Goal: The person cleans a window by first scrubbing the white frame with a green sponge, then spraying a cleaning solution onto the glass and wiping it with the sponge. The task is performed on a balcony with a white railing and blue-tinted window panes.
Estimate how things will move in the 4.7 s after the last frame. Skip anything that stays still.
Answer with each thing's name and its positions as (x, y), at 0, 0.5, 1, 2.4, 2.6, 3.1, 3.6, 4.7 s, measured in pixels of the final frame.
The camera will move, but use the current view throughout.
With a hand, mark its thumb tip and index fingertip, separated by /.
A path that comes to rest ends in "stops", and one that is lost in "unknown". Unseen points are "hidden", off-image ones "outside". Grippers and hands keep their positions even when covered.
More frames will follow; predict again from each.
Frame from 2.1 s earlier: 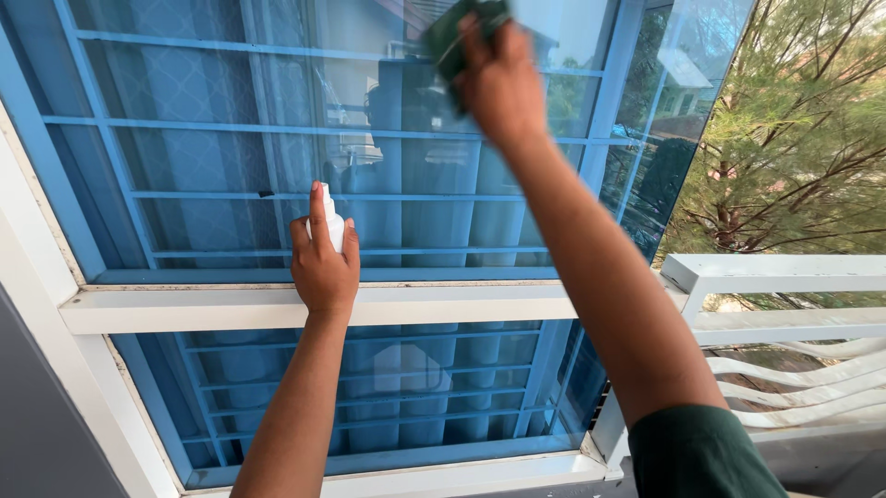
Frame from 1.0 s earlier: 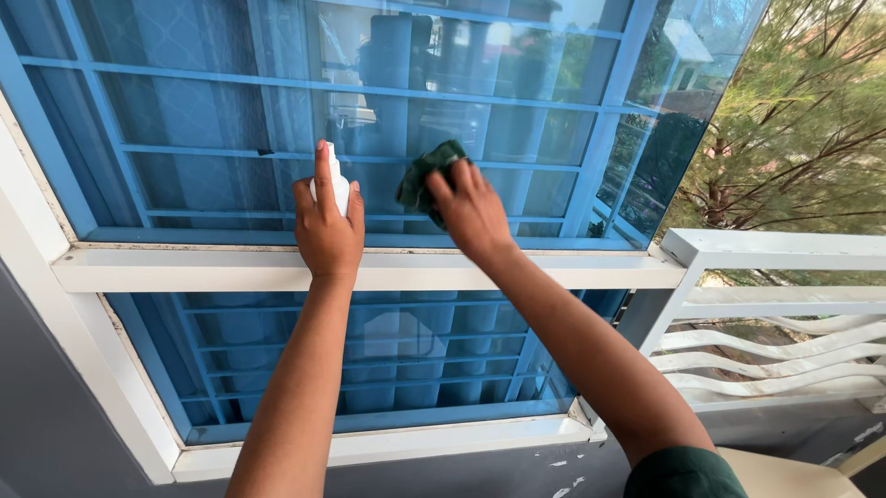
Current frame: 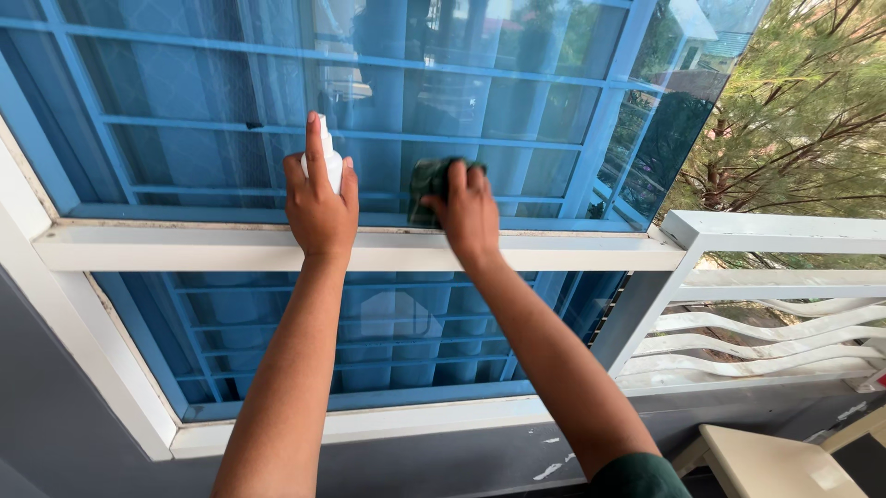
dark green cloth sponge: (443, 190) (477, 205) (512, 204) (656, 167) (649, 206) (638, 199) (621, 176) (558, 125)
right hand: (430, 194)/(456, 164) (476, 208)/(490, 180) (510, 208)/(527, 181) (651, 187)/(674, 160) (645, 216)/(671, 198) (631, 205)/(661, 186) (615, 186)/(638, 158) (567, 145)/(577, 103)

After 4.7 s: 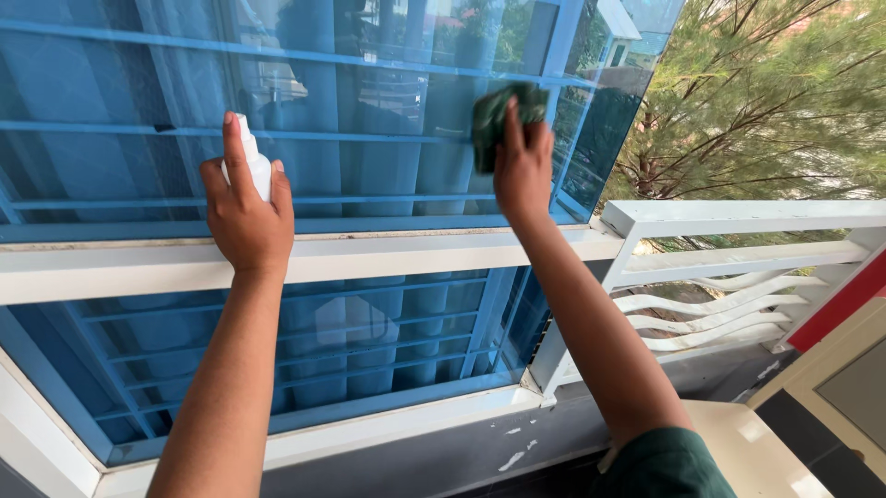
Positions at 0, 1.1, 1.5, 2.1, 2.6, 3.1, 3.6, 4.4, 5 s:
dark green cloth sponge: (505, 125) (496, 96) (560, 40) (581, 45) (619, 52) (611, 128) outside outside (601, 173)
left hand: (276, 167)/(227, 120) (278, 166)/(229, 119) (281, 171)/(232, 125) (281, 175)/(233, 130) (285, 175)/(236, 128) (277, 172)/(228, 125) (278, 170)/(226, 127) (279, 175)/(228, 138) (261, 179)/(214, 135)
right hand: (516, 144)/(522, 102) (484, 123)/(506, 74) (544, 70)/(571, 26) (566, 77)/(594, 27) (585, 78)/(628, 46) (589, 142)/(624, 113) outside outside (590, 182)/(616, 158)

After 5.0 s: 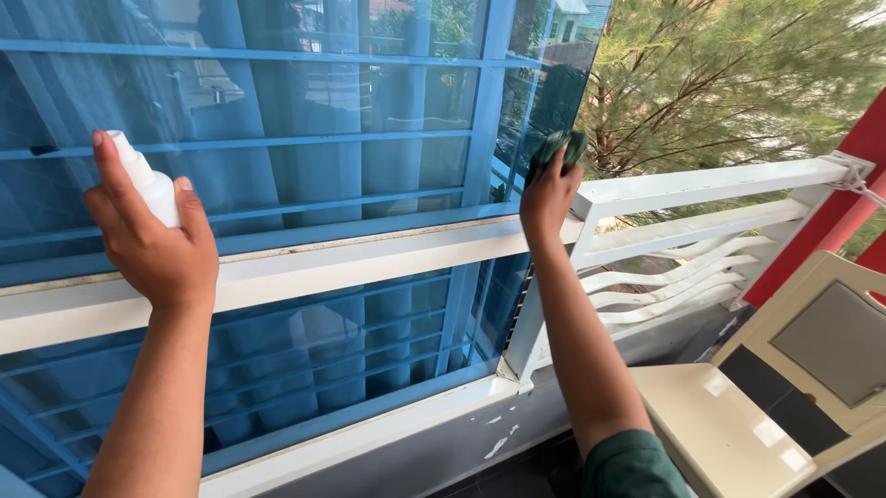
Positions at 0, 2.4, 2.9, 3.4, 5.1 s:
dark green cloth sponge: (555, 156) hidden hidden (322, 6) outside
left hand: (178, 196)/(107, 152) (187, 183)/(103, 141) (185, 180)/(102, 138) (183, 174)/(101, 129) (196, 182)/(121, 141)

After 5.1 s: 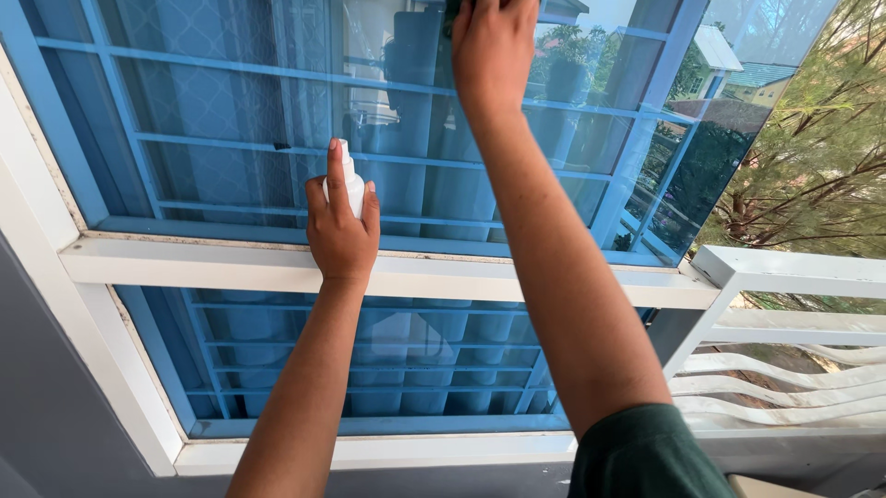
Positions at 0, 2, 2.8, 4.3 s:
dark green cloth sponge: (464, 11) hidden (422, 222) (516, 24)

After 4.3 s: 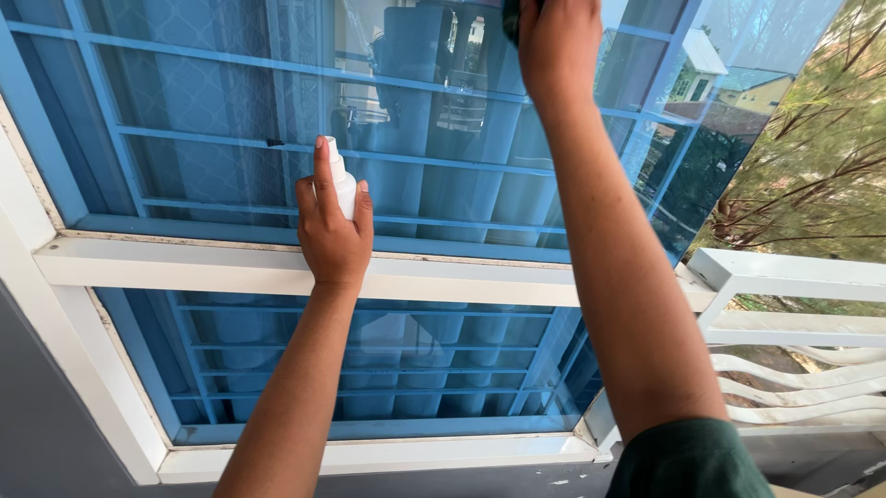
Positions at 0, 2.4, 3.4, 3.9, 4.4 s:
dark green cloth sponge: (519, 17) (633, 34) (622, 197) (664, 125) (706, 52)
right hand: outside (639, 40)/(659, 23) (615, 201)/(635, 180) unknown

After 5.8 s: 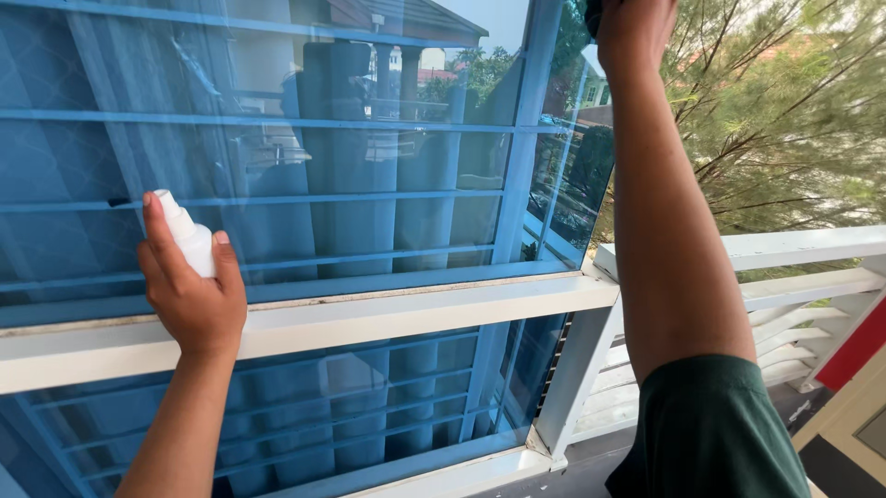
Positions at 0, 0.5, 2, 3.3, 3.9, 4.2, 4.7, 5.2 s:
white spray bottle: (188, 238) (182, 244) (172, 230) (176, 224) (173, 233) (171, 242) (183, 242) (168, 218)
dark green cloth sponge: (598, 14) hidden (594, 186) (539, 243) (517, 193) outside outside (461, 229)
left hand: (220, 233)/(151, 201) (215, 237)/(143, 208) (206, 230)/(131, 198) (209, 232)/(139, 200) (208, 233)/(134, 201) (203, 234)/(127, 198) (214, 236)/(142, 199) (203, 220)/(125, 186)

